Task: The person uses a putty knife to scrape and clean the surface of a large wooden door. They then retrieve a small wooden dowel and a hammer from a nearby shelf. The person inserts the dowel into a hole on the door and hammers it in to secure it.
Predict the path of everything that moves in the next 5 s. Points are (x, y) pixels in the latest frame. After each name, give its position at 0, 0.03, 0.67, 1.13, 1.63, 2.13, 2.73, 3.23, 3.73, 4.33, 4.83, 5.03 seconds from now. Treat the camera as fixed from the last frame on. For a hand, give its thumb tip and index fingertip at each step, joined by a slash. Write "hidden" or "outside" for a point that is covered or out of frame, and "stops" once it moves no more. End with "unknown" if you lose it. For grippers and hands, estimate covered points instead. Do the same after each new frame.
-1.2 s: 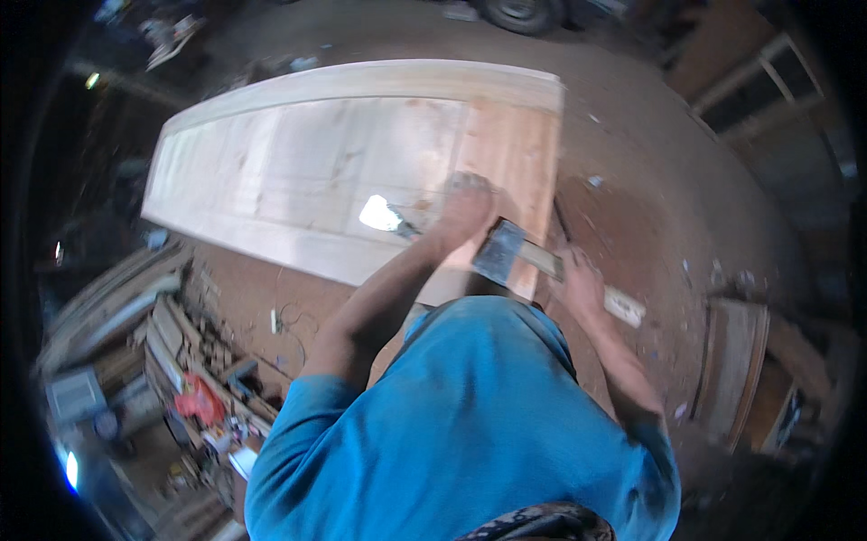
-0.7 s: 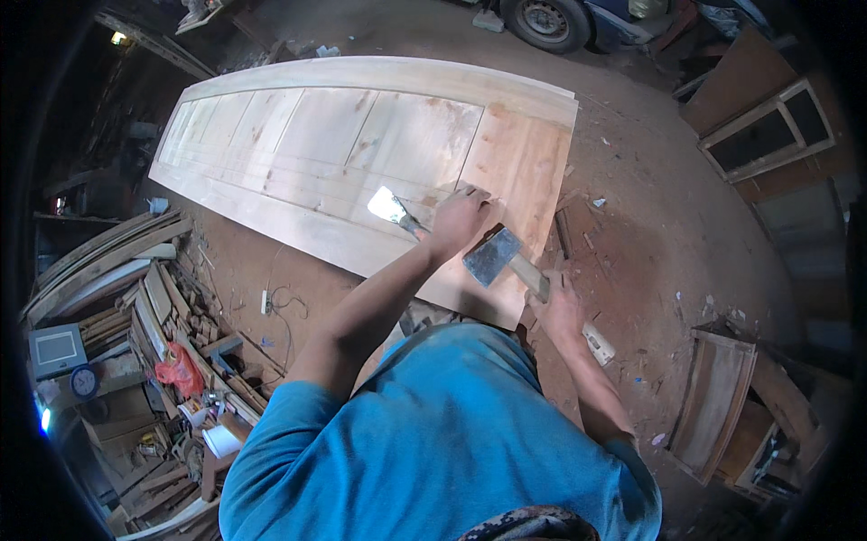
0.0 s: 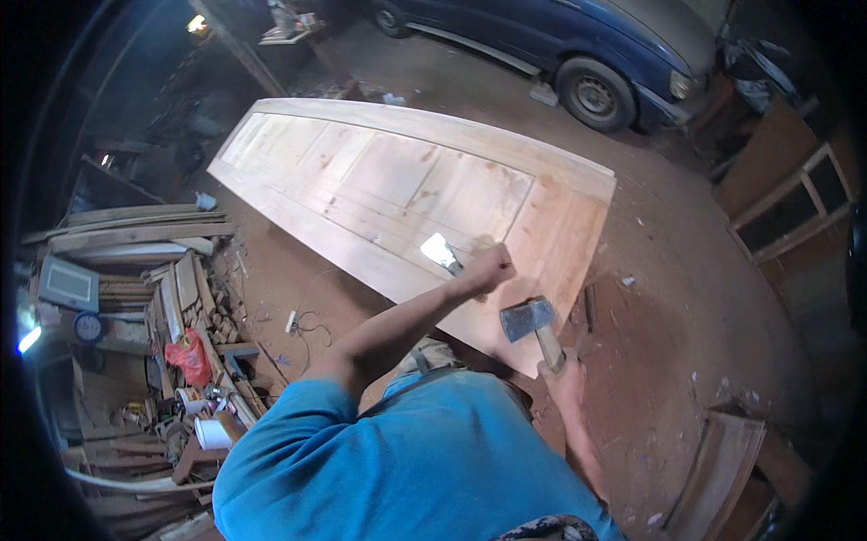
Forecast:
hatchet with wooden handle: (543, 335) (540, 339) (417, 266) (375, 252) (367, 254) stops
left hand: (508, 272)/(503, 270) (503, 271)/(500, 271) (339, 330)/(346, 323) (279, 367)/(284, 362) (259, 350)/(262, 348) (237, 361)/(240, 360) (205, 364)/(208, 364) (182, 364)/(184, 363) (173, 363)/(177, 363) (192, 376)/(194, 375) (185, 373)/(186, 374) (173, 377)/(172, 380)
right hand: (542, 369)/(561, 356) (542, 368)/(561, 355) (432, 289)/(450, 272) (384, 249)/(394, 231) (291, 254)/(295, 245) (245, 282)/(247, 277) (254, 275)/(262, 274) (261, 264)/(267, 264) (224, 232)/(227, 235) (220, 251)/(223, 251) (207, 265)/(211, 265) (217, 268)/(222, 268)

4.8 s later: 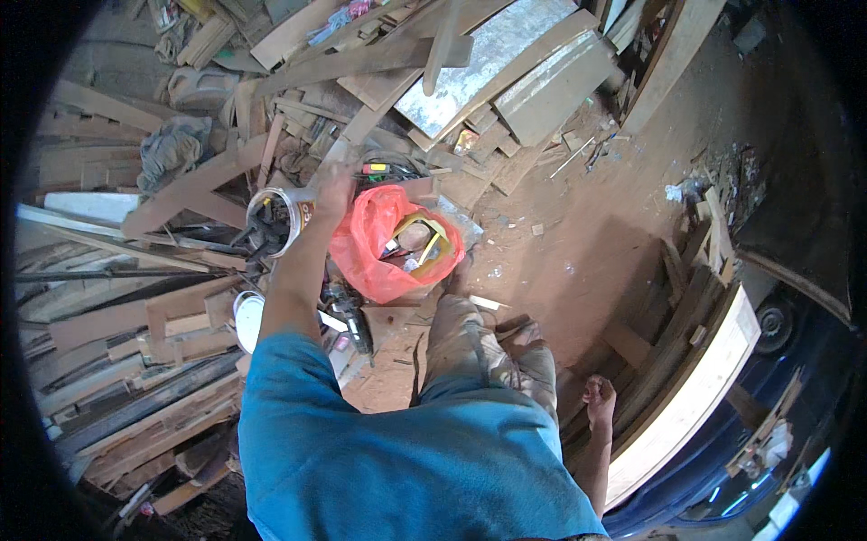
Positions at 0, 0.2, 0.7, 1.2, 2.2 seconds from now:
red-handled pincers: hidden (319, 190) (383, 220) (587, 534) outside
left hand: (350, 176)/(347, 167) (323, 187)/(314, 177) (373, 237)/(376, 221) (589, 530)/(593, 533) (549, 534)/(549, 533)
right hand: (591, 381)/(588, 380) (580, 386)/(577, 386) (557, 430)/(557, 425) (577, 517)/(578, 498) outside

